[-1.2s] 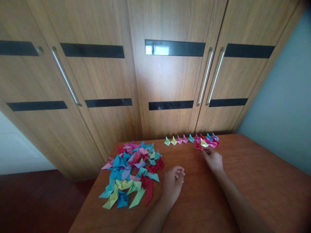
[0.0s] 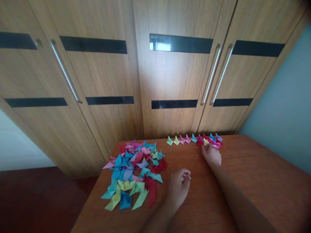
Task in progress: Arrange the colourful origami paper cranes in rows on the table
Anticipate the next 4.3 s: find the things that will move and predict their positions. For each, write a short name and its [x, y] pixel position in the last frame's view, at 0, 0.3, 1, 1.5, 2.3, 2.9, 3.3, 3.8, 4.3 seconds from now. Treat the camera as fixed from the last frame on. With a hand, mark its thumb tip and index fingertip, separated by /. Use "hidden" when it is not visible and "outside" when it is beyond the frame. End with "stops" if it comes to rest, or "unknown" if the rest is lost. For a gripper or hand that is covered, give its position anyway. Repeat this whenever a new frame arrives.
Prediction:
light green origami crane: [138, 188] [138, 188] [138, 188] [138, 188] [151, 180] [180, 160] [183, 163] [200, 151] [195, 146]
left hand: [188, 177]/[192, 175] [187, 177]/[192, 175] [160, 184]/[165, 176] [142, 193]/[146, 181] [150, 175]/[150, 170] [179, 157]/[176, 157] [179, 164]/[178, 163] [185, 176]/[189, 176] [184, 177]/[189, 177]
right hand: [203, 146]/[206, 147] [194, 155]/[195, 159] [195, 155]/[197, 159] [195, 154]/[196, 159] [194, 155]/[196, 160] [184, 164]/[182, 159] [187, 162]/[186, 164] [203, 153]/[203, 154] [197, 149]/[199, 150]

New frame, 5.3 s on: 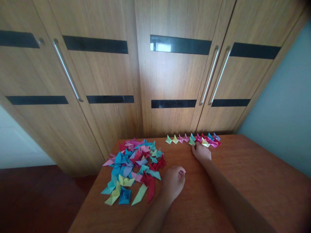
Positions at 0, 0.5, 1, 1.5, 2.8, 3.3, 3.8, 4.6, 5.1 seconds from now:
red origami crane: [146, 179] [146, 179] [146, 179] [147, 180] [180, 163] [181, 161] [187, 148] [186, 143] [185, 143]
left hand: [182, 175]/[186, 174] [181, 174]/[187, 174] [176, 167]/[179, 166] [147, 186]/[146, 178] [174, 164]/[179, 162] [176, 166]/[177, 161] [177, 170]/[181, 167] [176, 172]/[181, 169] [177, 172]/[182, 171]
right hand: [193, 145]/[196, 147] [193, 154]/[194, 157] [189, 156]/[190, 161] [188, 158]/[188, 163] [187, 167]/[184, 161] [188, 162]/[187, 162] [190, 151]/[191, 152] [187, 146]/[190, 147] [187, 158]/[188, 161]

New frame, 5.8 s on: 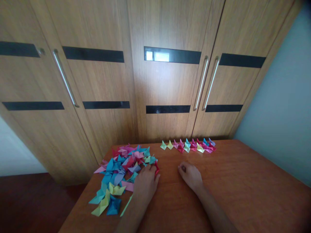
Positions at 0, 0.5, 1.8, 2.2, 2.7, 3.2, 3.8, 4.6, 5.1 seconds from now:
red origami crane: [156, 170] [157, 168] [182, 156] [177, 155] [175, 149] stops
left hand: [157, 174]/[156, 173] [152, 171]/[155, 170] [171, 180]/[174, 177] [170, 182]/[175, 180] [170, 183]/[175, 181] [171, 183]/[176, 181] [169, 181]/[174, 178] [142, 172]/[143, 173] [144, 170]/[146, 170]
right hand: [180, 167]/[181, 171] [181, 167]/[181, 171] [186, 159]/[186, 161] [180, 158]/[181, 160] [176, 153]/[178, 155] [175, 153]/[178, 156] [176, 165]/[177, 170] stops

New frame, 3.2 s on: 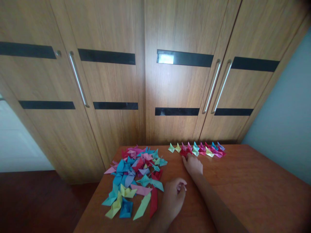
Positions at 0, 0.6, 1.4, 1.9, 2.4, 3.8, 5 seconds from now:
red origami crane: [156, 175] [156, 175] [156, 175] [159, 174] [173, 175] [177, 154] [177, 153]
left hand: [182, 187]/[187, 185] [181, 185]/[186, 182] [153, 174]/[153, 175] [155, 172]/[157, 172] [167, 172]/[170, 171] [180, 185]/[187, 180] [166, 175]/[171, 171]
right hand: [184, 156]/[187, 159] [186, 168]/[187, 173] [185, 169]/[186, 173] [185, 170]/[185, 174] [181, 175]/[178, 171] [179, 157]/[182, 159] [181, 173]/[181, 176]

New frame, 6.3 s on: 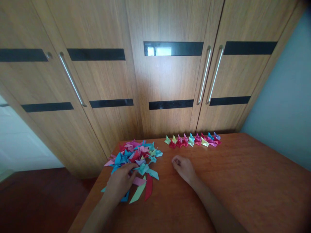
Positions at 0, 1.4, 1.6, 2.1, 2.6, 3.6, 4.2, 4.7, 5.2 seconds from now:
teal origami crane: [142, 170] [174, 154] [172, 151] stops
yellow origami crane: [113, 193] [113, 193] [113, 193] [113, 193] [113, 193] [113, 193] [113, 193] [129, 177] [172, 161]
left hand: [136, 171]/[139, 168] [172, 177]/[178, 177] [172, 178]/[178, 179] [174, 184]/[182, 182] [176, 184]/[183, 183] [109, 197]/[112, 189] [105, 201]/[109, 195] [123, 186]/[123, 181] [165, 162]/[170, 160]
right hand: [174, 161]/[173, 164] [177, 158]/[179, 160] [175, 154]/[176, 155] [173, 152]/[176, 154] [174, 155]/[177, 158] [179, 163]/[181, 167] [179, 164]/[181, 167] [180, 164]/[181, 167] [180, 163]/[177, 160]

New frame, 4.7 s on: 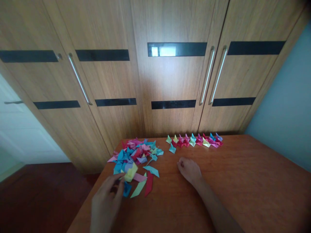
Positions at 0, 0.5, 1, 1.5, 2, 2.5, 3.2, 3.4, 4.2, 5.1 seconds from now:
yellow origami crane: [130, 173] [171, 159] [176, 157] [179, 152] [178, 148] stops
dark blue origami crane: [126, 189] [126, 189] [126, 189] [126, 189] [126, 189] [126, 189] [126, 189] [126, 189] [125, 189] [165, 160]
left hand: [124, 181]/[124, 176] [165, 160]/[170, 158] [162, 164]/[166, 159] [166, 170]/[172, 169] [168, 171]/[173, 170] [167, 171]/[173, 171] [167, 172]/[173, 170] [166, 171]/[173, 170] [122, 191]/[122, 185] [163, 169]/[165, 166]
right hand: [179, 163]/[180, 166] [180, 162]/[177, 159] [179, 159]/[180, 161] [181, 155]/[183, 157] [179, 152]/[182, 153] [178, 154]/[181, 158] [176, 156]/[175, 155] [176, 157]/[174, 155] [184, 163]/[183, 165] [190, 160]/[188, 162]

